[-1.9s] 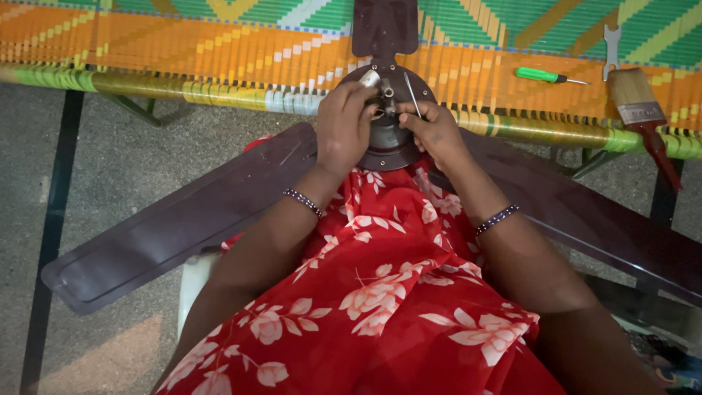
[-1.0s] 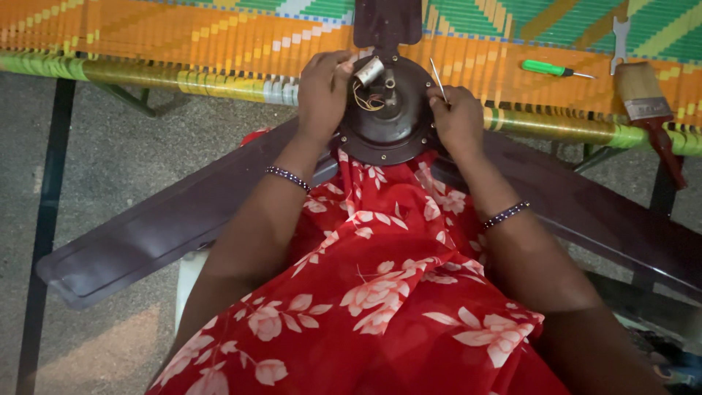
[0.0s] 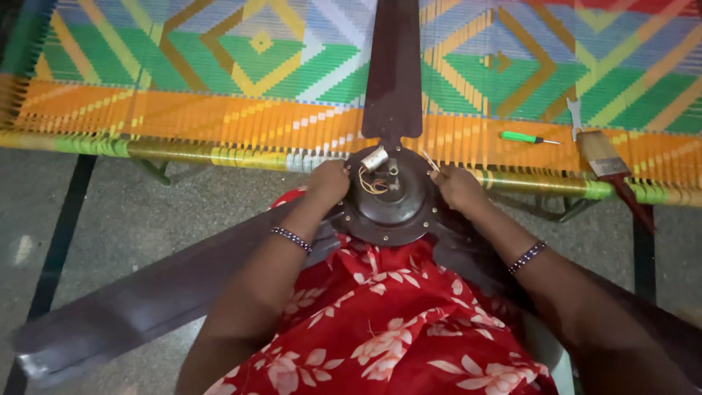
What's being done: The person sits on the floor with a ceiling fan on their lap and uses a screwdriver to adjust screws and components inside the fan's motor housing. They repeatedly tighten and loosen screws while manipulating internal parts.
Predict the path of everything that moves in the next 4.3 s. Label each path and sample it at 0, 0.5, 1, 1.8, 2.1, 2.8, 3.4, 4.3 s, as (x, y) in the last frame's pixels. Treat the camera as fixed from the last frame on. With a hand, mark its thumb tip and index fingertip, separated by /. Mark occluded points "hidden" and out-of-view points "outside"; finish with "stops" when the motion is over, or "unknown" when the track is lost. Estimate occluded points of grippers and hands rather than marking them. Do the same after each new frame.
dark brown three-blade ceiling fan: (389, 194) (392, 195) (392, 213) (385, 199) (385, 197) (384, 192) (385, 193) (380, 190)
black-handled screwdriver: (440, 173) (440, 172) (434, 180) (423, 225) (416, 219) (419, 211) (413, 207) (414, 206)
left hand: (346, 168)/(344, 170) (352, 176)/(346, 179) (402, 193)/(409, 183) (393, 166)/(396, 171) unknown
right hand: (433, 174)/(439, 182) (431, 177)/(433, 168) (426, 185)/(430, 180) (425, 238)/(421, 213) (421, 236)/(414, 211) (418, 226)/(419, 198) stops

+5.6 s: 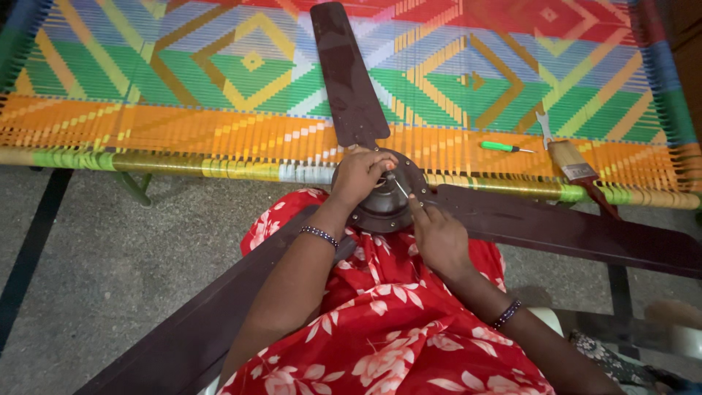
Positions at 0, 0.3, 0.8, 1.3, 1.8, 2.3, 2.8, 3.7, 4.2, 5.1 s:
dark brown three-blade ceiling fan: (378, 191) (380, 191) (380, 191) (381, 190) (381, 190) (379, 188) (387, 185) stops
black-handled screwdriver: (411, 201) (412, 201) (419, 207) (437, 193) (414, 178) (415, 169) (426, 192) (432, 192) (432, 196) (428, 201)
left hand: (391, 164)/(394, 160) (391, 164)/(394, 160) (391, 163)/(393, 159) (391, 162)/(394, 159) (392, 165)/(395, 159) (390, 164)/(395, 160) (395, 174)/(399, 158) (401, 176)/(400, 159) (395, 166)/(395, 159) (394, 166)/(394, 152)
right hand: (415, 223)/(415, 198) (415, 221)/(414, 197) (428, 201)/(411, 201) (425, 201)/(428, 196) (397, 178)/(401, 173) (403, 174)/(401, 178) (429, 203)/(428, 184) (431, 200)/(430, 185) (432, 203)/(429, 186) (428, 207)/(425, 192)

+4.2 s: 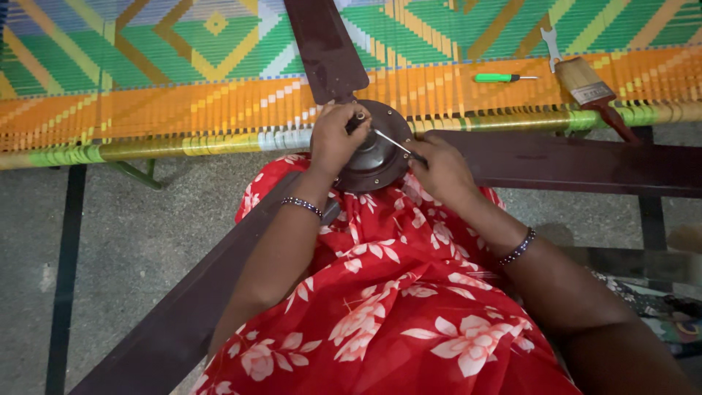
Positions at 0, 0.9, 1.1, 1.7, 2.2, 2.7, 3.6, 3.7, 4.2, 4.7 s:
black-handled screwdriver: (410, 153) (406, 159) (406, 159) (407, 158) (406, 159) (405, 159) (398, 163) stops
right hand: (411, 161)/(406, 142) (406, 165)/(403, 149) (406, 165)/(404, 148) (407, 165)/(405, 149) (406, 165)/(405, 149) (406, 168)/(404, 149) (401, 188)/(397, 152) (405, 177)/(402, 152) (405, 170)/(403, 152) (402, 169)/(399, 149)

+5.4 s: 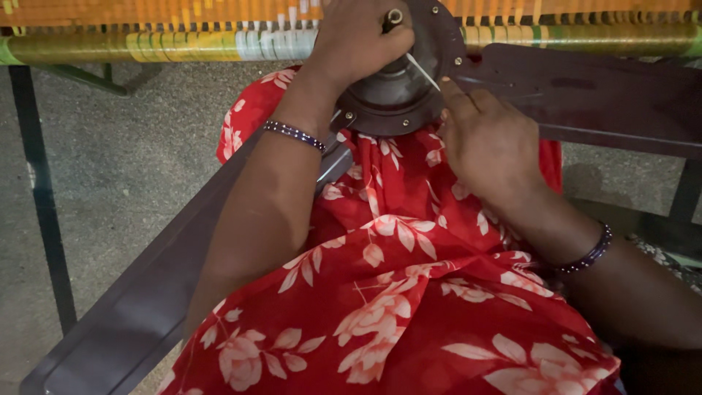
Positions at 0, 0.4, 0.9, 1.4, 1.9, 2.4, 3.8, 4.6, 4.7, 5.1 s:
left hand: (403, 35)/(403, 28) (404, 36)/(401, 33) (405, 37)/(400, 31) (401, 32)/(400, 29) (395, 33)/(398, 33) (396, 30)/(397, 30) (400, 27)/(397, 29) (398, 26)/(393, 28) (399, 26)/(395, 26) (411, 24)/(407, 5)
right hand: (448, 115)/(447, 82) (451, 121)/(447, 82) (446, 102)/(436, 87) (457, 100)/(454, 86) (453, 99)/(451, 78) (449, 100)/(447, 78) (445, 104)/(447, 76) (438, 104)/(450, 89) (437, 101)/(451, 96) (438, 99)/(454, 91)

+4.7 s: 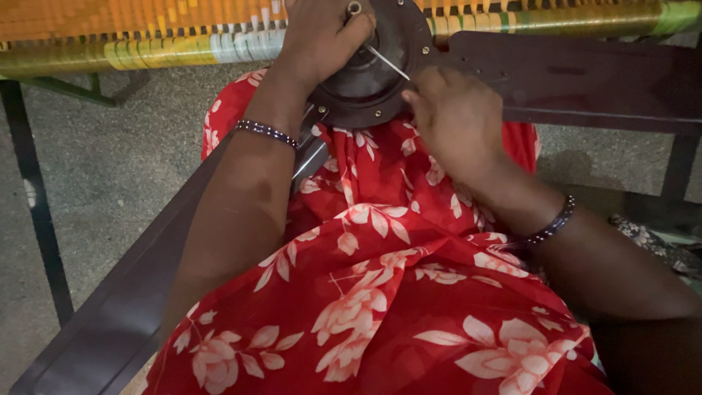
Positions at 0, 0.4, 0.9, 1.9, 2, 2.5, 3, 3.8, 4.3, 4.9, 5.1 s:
black-handled screwdriver: (412, 82) (417, 85) (426, 83) (416, 93) (417, 95) (423, 88) stops
left hand: (367, 22)/(365, 22) (375, 19)/(372, 1) (358, 57)/(353, 48) (362, 60)/(358, 55) (362, 59)/(357, 53) (362, 58)/(355, 56) (364, 56)/(358, 49) (356, 56)/(353, 50) (358, 56)/(354, 47) (359, 57)/(358, 43) (359, 57)/(360, 43)
right hand: (409, 94)/(421, 87) (410, 91)/(426, 83) (417, 89)/(431, 79) (415, 87)/(416, 91) (418, 86)/(416, 93) (421, 92)/(427, 90) (424, 94)/(428, 93) (415, 100)/(426, 90) (412, 98)/(425, 88) stops

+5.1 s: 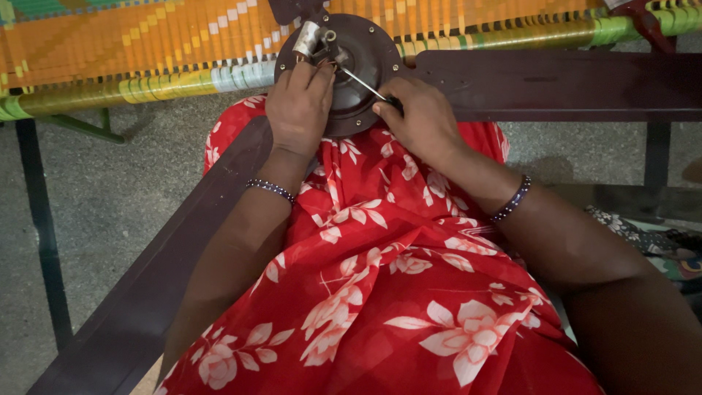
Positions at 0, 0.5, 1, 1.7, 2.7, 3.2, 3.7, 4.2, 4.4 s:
right hand: (376, 105)/(385, 98) (379, 105)/(389, 97) (378, 106)/(386, 100) (375, 103)/(387, 92) (385, 109)/(382, 82) (389, 109)/(384, 83) (388, 120)/(379, 82) (395, 92)/(383, 93) (391, 85)/(377, 93)

